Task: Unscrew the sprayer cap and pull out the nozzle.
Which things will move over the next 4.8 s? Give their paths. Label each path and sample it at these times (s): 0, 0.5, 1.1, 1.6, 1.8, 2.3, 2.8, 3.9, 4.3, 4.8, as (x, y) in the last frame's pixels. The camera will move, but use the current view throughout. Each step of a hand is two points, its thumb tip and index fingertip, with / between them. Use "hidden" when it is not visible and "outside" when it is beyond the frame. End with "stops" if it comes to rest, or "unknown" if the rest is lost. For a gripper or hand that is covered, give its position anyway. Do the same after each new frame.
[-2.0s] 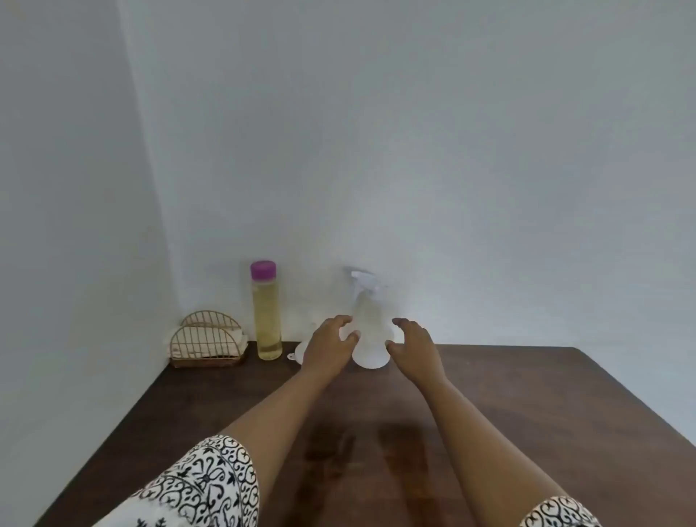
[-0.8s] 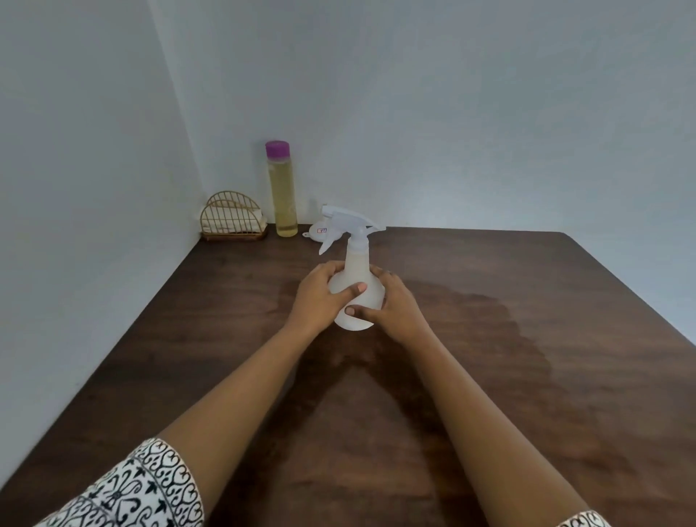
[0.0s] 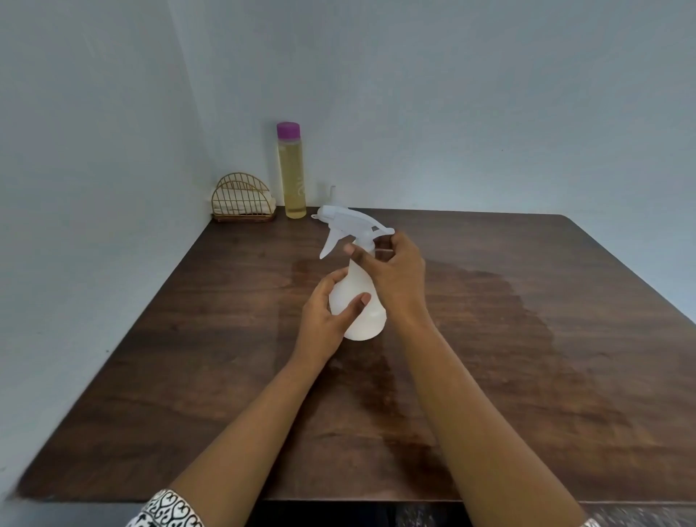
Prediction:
white trigger spray head with tube: (351, 224) (357, 230) (359, 227) (358, 223) (358, 222) (357, 222) (357, 223) (358, 219) (396, 142) (472, 39)
right hand: (345, 241)/(368, 233) (350, 251)/(358, 240) (354, 248)/(369, 240) (359, 244)/(371, 240) (369, 241)/(358, 236) (366, 246)/(362, 237) (351, 249)/(357, 236) (349, 246)/(357, 241) (377, 167)/(382, 165) (443, 60)/(450, 70)

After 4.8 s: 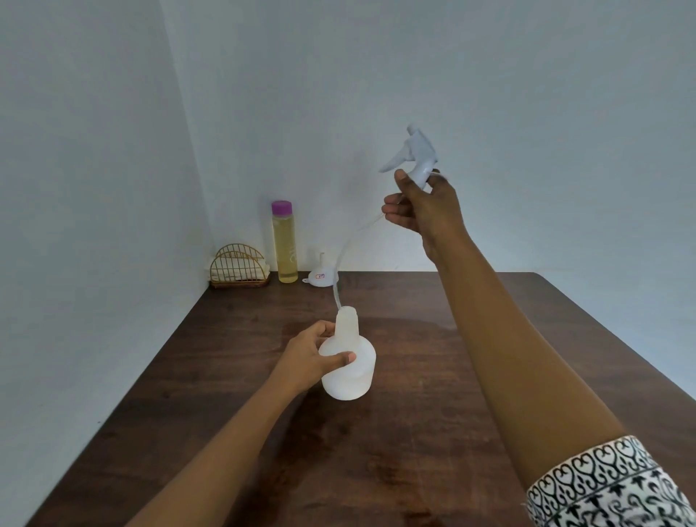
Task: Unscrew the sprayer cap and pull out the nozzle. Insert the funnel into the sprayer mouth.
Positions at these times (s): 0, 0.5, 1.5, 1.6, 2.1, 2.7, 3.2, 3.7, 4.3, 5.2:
white trigger spray head with tube: (419, 154) (423, 152) (424, 344) stops
white plastic funnel: (322, 275) (322, 275) (322, 275) (322, 275) (322, 275) (322, 275) (321, 286) (331, 252) (327, 256) (348, 265)
left hand: (355, 353)/(341, 328) (355, 353)/(338, 326) (354, 355)/(338, 329) (356, 354)/(337, 329) (327, 334)/(318, 314) (289, 320)/(280, 307) (290, 320)/(279, 308) (292, 257)/(305, 268) (305, 248)/(309, 258) (341, 280)/(330, 247)
right hand: (397, 170)/(404, 176) (402, 157)/(404, 168) (422, 351)/(435, 356) (423, 355)/(437, 358) (414, 317)/(433, 313) (323, 266)/(332, 255) (325, 272)/(324, 268) (349, 258)/(351, 247) (328, 299)/(340, 271) (348, 277)/(358, 247)

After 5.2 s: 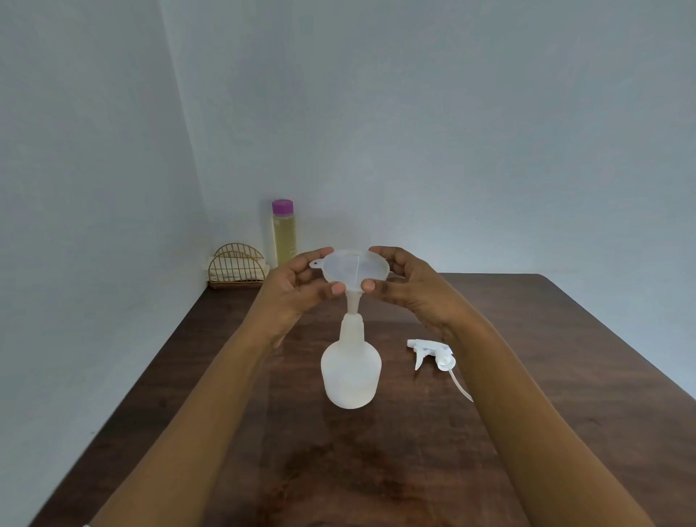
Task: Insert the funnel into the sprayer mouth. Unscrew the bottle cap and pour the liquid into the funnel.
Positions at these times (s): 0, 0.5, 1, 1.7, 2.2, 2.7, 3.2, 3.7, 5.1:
white plastic funnel: (355, 271) (354, 293) (351, 295) (364, 294) stops
tall clear bottle: (285, 239) (285, 239) (285, 239) (285, 239) (285, 239) (283, 243) (265, 273) (253, 344) (274, 387)
purple screw cap: (283, 206) (283, 206) (283, 206) (283, 206) (283, 206) (281, 207) (260, 228) (244, 284) (263, 323)
left hand: (349, 289)/(336, 253) (343, 318)/(336, 276) (347, 324)/(331, 276) (250, 272)/(250, 259) (231, 338)/(221, 325) (236, 335)/(223, 318) (236, 337)/(222, 322) (221, 330)/(233, 321) (309, 358)/(282, 325)
right hand: (356, 286)/(365, 252) (354, 314)/(362, 275) (352, 312)/(358, 273) (363, 262)/(358, 253) (259, 300)/(276, 285) (272, 257)/(298, 248) (253, 290)/(276, 278) (239, 368)/(261, 335) (235, 328)/(261, 289)

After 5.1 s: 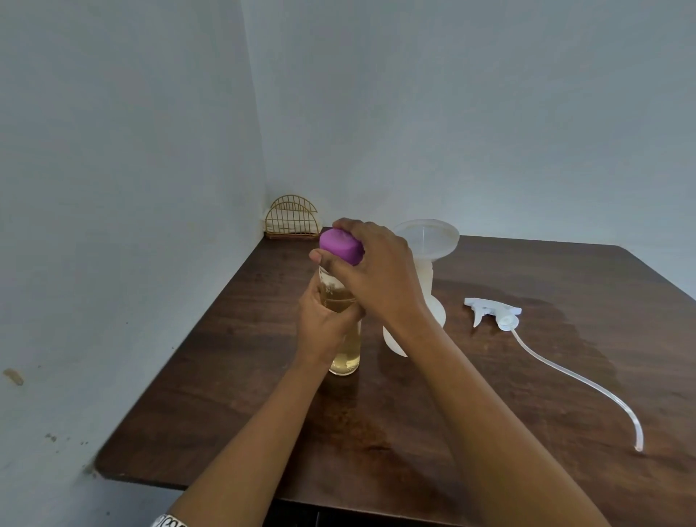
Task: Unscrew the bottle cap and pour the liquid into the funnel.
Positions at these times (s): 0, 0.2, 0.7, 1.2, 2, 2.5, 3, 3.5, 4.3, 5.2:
tall clear bottle: (341, 315) (342, 315) (343, 315) (345, 322) (343, 324) (344, 323) (343, 323) (343, 322) (344, 322) (363, 325)
purple screw cap: (340, 244) (341, 245) (342, 245) (344, 246) (337, 245) (336, 243) (339, 245) (340, 247) (342, 245) (375, 231)
left hand: (374, 294)/(346, 262) (370, 296)/(348, 262) (373, 303)/(357, 271) (369, 310)/(368, 295) (370, 313)/(365, 298) (370, 313)/(366, 296) (371, 313)/(367, 294) (370, 315)/(366, 289) (370, 316)/(367, 292) (391, 328)/(385, 300)
right hand: (310, 251)/(333, 220) (310, 251)/(330, 221) (312, 252)/(328, 222) (320, 262)/(330, 215) (304, 248)/(343, 224) (306, 250)/(340, 226) (310, 245)/(347, 227) (312, 245)/(346, 228) (320, 251)/(317, 213) (374, 262)/(347, 221)

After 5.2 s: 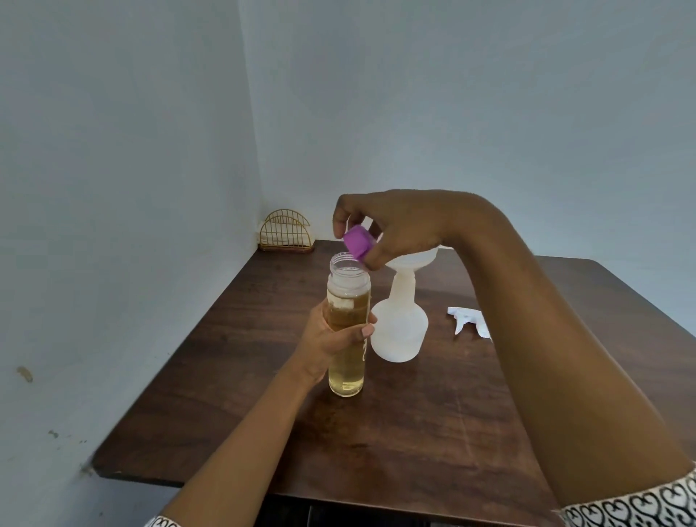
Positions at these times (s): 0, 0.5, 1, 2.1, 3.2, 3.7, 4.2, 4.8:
tall clear bottle: (348, 326) (399, 339) (413, 339) (410, 336) (492, 241) (479, 257) (477, 253) (482, 249)
purple screw cap: (359, 241) (487, 275) (524, 353) stops
left hand: (374, 330)/(370, 306) (429, 349)/(422, 318) (446, 351)/(437, 318) (361, 242)/(366, 250) (379, 242)/(380, 243) stops
right hand: (358, 268)/(334, 232) (482, 291)/(473, 249) (520, 371)/(517, 343) (381, 334)/(414, 293) (467, 235)/(494, 212) (463, 264)/(471, 225) (466, 270)/(461, 221) (470, 264)/(458, 215)

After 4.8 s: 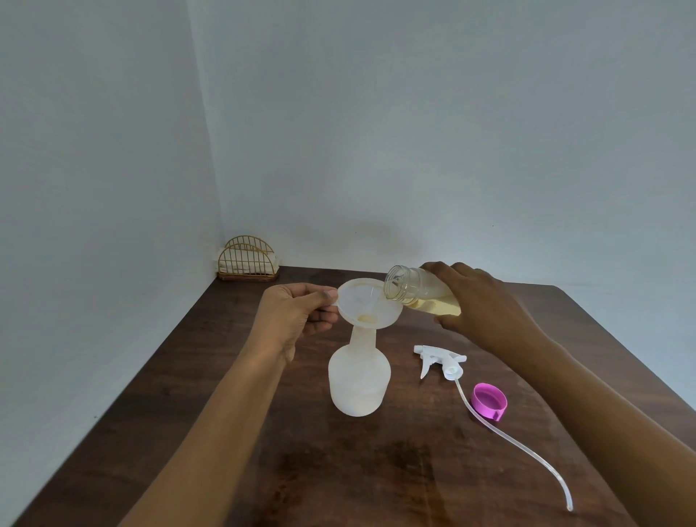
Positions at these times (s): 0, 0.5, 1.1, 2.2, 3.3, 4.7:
tall clear bottle: (444, 297) (447, 295) (452, 293) (453, 289) (455, 286) (457, 283)
right hand: (432, 312)/(420, 259) (436, 312)/(421, 259) (438, 307)/(419, 258) (439, 301)/(416, 255) (441, 293)/(414, 251) (441, 290)/(414, 250)

